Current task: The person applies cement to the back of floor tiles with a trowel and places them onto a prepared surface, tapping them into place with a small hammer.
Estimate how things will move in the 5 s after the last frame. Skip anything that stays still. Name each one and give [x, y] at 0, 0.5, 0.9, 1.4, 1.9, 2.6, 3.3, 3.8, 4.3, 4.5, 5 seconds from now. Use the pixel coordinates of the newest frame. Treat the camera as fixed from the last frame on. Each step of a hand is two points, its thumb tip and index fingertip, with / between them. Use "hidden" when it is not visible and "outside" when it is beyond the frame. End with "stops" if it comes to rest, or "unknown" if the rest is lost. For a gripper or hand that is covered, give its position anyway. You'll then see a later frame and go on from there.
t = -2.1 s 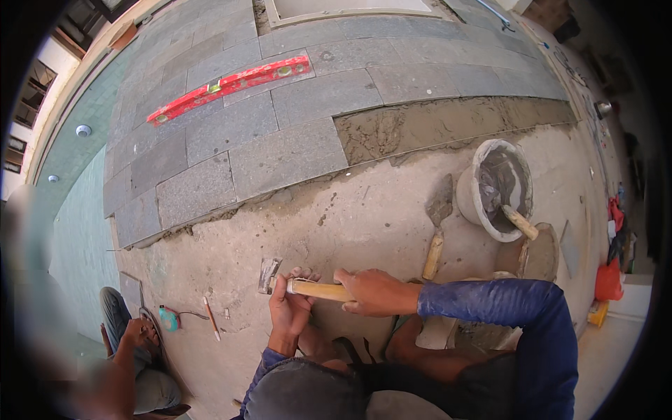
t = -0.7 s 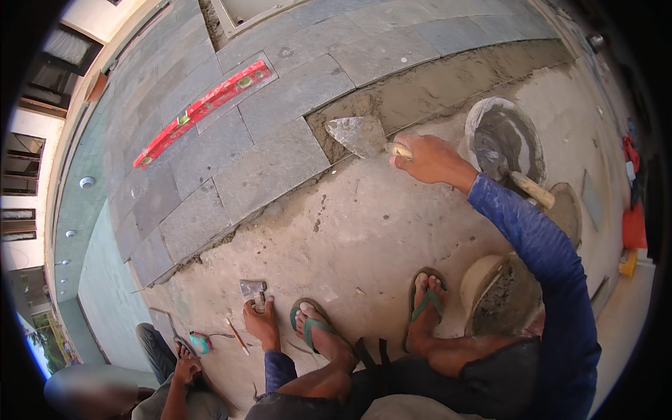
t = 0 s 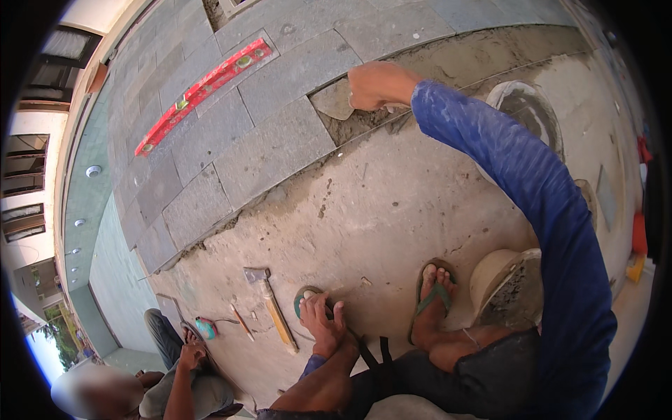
pointed trowel with wooden handle: [344, 100] [355, 119] [361, 121] [350, 98] [369, 123] [349, 89] [400, 79] [418, 74] [390, 77] [389, 77] [570, 89]
left hand: [340, 303]/[327, 296] [336, 300]/[323, 292] [336, 299]/[323, 292] [335, 298]/[322, 291] [335, 298]/[322, 291] [335, 296]/[321, 289] [333, 295]/[320, 288] [336, 294]/[324, 285] [339, 296]/[326, 286] [338, 294]/[326, 286] [377, 272]/[375, 262]
right hand: [361, 99]/[373, 98] [382, 114]/[383, 113] [385, 115]/[395, 112] [369, 98]/[384, 102] [390, 121]/[403, 117] [366, 85]/[378, 86] [421, 84]/[421, 79] [439, 81]/[439, 72] [402, 76]/[392, 79] [400, 68]/[401, 72] [588, 82]/[580, 68]

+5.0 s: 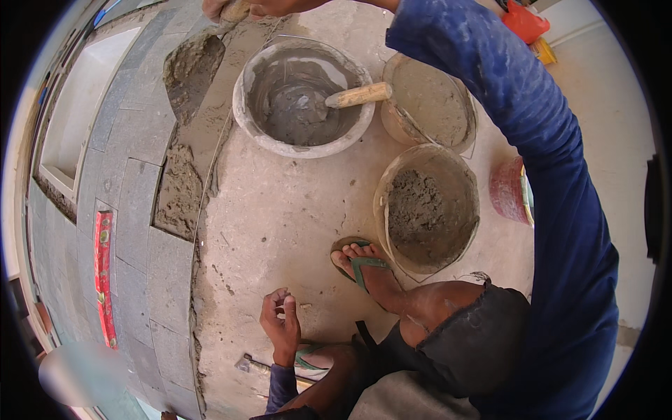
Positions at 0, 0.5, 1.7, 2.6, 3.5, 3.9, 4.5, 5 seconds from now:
pointed trowel with wooden handle: [207, 58] [439, 205] [319, 253] [257, 232] [308, 299] [277, 273] [175, 159] [181, 165]
tan bucket of thick mortar: [426, 210] [424, 213] [284, 262] [264, 282] [262, 308] [257, 304] [260, 309] [263, 315]
left hand: [294, 298]/[287, 292] [400, 248]/[389, 241] [274, 305]/[268, 297] [243, 311]/[258, 320] [250, 350]/[274, 344] [250, 358]/[259, 343] [259, 371]/[267, 355] [260, 372]/[281, 368]
right hand: [255, 3]/[243, 1] [473, 207]/[466, 192] [359, 235]/[343, 233] [286, 221]/[280, 222] [348, 304]/[317, 282] [326, 264]/[291, 241] [184, 152]/[174, 144] [189, 159]/[199, 148]

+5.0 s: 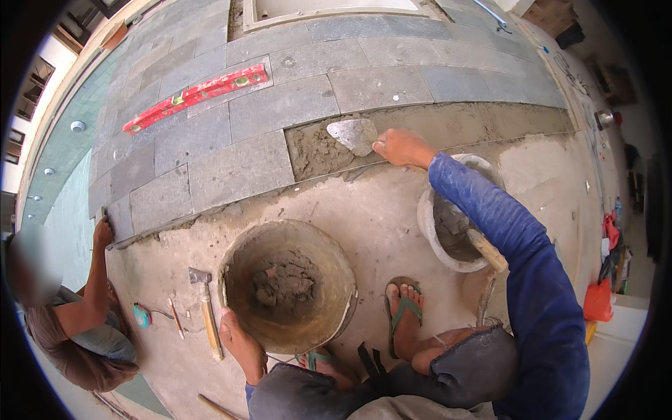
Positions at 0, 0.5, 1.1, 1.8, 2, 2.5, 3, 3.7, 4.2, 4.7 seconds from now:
pointed trowel with wooden handle: [363, 140] [377, 148] [352, 134] [366, 133] [363, 134] [377, 130] [403, 129] [333, 163] [348, 225] [348, 280]
tan bucket of thick mortar: [288, 287] [289, 288] [282, 290] [293, 286] [290, 287] [294, 286] [297, 286] [295, 287] [287, 288] [316, 297]
left hand: [224, 308]/[240, 324] [228, 308]/[243, 325] [222, 313]/[238, 329] [230, 307]/[247, 324] [228, 311]/[246, 326] [232, 308]/[248, 326] [235, 306]/[250, 324] [235, 305]/[250, 322] [231, 295]/[247, 315] [287, 301]/[286, 319]
right hand: [374, 146]/[383, 148] [384, 140]/[384, 158] [357, 125]/[374, 137] [375, 122]/[381, 136] [369, 124]/[375, 140] [380, 126]/[385, 135] [398, 118]/[412, 131] [333, 155]/[336, 172] [379, 242]/[379, 220] [368, 297]/[369, 291]

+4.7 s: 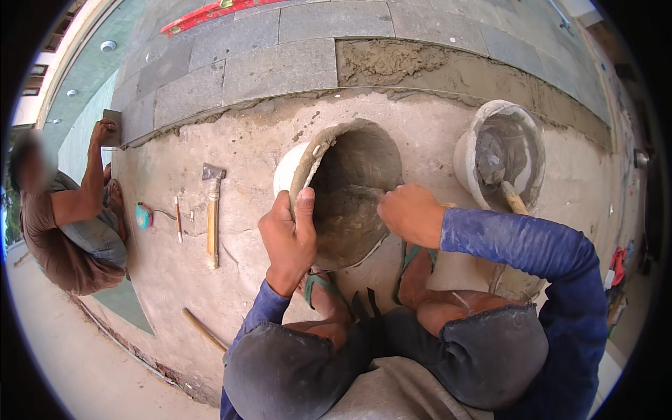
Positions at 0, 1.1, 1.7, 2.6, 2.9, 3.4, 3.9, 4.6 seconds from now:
pointed trowel with wooden handle: [373, 195] [486, 67] [354, 120] [323, 223] [429, 88] [463, 50] [429, 71] [377, 66]
tan bucket of thick mortar: [340, 194] [297, 184] [304, 178] [293, 192] [275, 197] [264, 206] [259, 212] [263, 217]
left hand: [307, 190]/[299, 216] [221, 188]/[236, 213] [250, 161]/[250, 195] [227, 199]/[238, 223] [204, 209]/[223, 213] [195, 225]/[211, 219] [195, 236]/[210, 229] [200, 240]/[213, 238]
right hand: [391, 219]/[393, 213] [494, 82]/[495, 81] [386, 138]/[393, 124] [352, 223]/[365, 236] [461, 101]/[466, 112] [471, 69]/[482, 67] [435, 79]/[436, 89] [386, 83]/[391, 82]

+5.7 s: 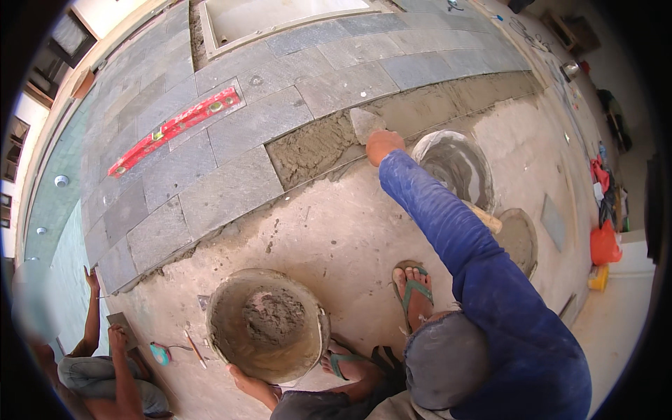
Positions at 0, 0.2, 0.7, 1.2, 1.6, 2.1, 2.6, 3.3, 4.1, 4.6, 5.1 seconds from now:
pointed trowel with wooden handle: [370, 129] [368, 126] [323, 152] [335, 146] [311, 150] [312, 154] [317, 146] [366, 132] [507, 107] [390, 127] [334, 157]
white bucket of grey cement paste: [454, 175] [454, 175] [454, 175] [454, 175] [454, 175] [454, 175] [454, 175] [454, 175] [495, 155] [522, 159] [511, 165]
left hand: [226, 364]/[236, 357] [227, 365]/[238, 355] [231, 367]/[240, 356] [232, 368]/[242, 358] [233, 369]/[245, 364] [235, 371]/[248, 365] [236, 368]/[248, 364] [220, 367]/[217, 370] [458, 189]/[456, 183] [520, 200]/[510, 194] [378, 331]/[362, 307]
right hand: [374, 145]/[374, 144] [374, 146]/[374, 143] [325, 170]/[329, 175] [343, 162]/[347, 158] [331, 159]/[330, 157] [335, 157]/[335, 152] [339, 153]/[342, 152] [369, 141]/[379, 144] [527, 130]/[521, 129] [400, 134]/[403, 135] [341, 165]/[347, 162]

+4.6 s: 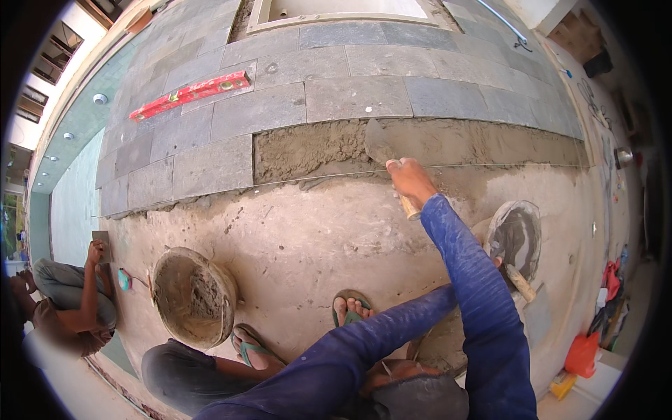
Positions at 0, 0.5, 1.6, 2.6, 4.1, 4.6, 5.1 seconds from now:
pointed trowel with wooden handle: [383, 153] [313, 167] [321, 164] [287, 176] [380, 162] [279, 165] [315, 168]
white bucket of grey cement paste: [511, 245] [498, 251] stops
left hand: [498, 284]/[494, 272] [263, 346]/[267, 317] [214, 353]/[198, 300] [210, 368]/[192, 325] [212, 358]/[195, 309] [191, 360]/[168, 308] [169, 325]/[177, 319]
right hand: [389, 164]/[398, 166] [314, 177]/[327, 176] [339, 174]/[336, 168] [290, 186]/[294, 199] [375, 173]/[381, 184] [290, 180]/[299, 183] [333, 198]/[346, 188]

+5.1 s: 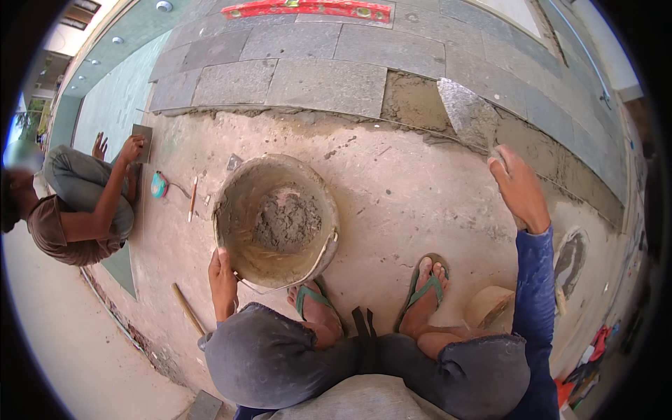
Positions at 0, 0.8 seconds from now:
pointed trowel with wooden handle: [479, 128] [335, 245]
tan bucket of thick mortar: [276, 222] [325, 223]
left hand: [223, 248]/[231, 243] [276, 236]/[267, 218]
right hand: [493, 163]/[495, 158] [350, 275]/[355, 267]

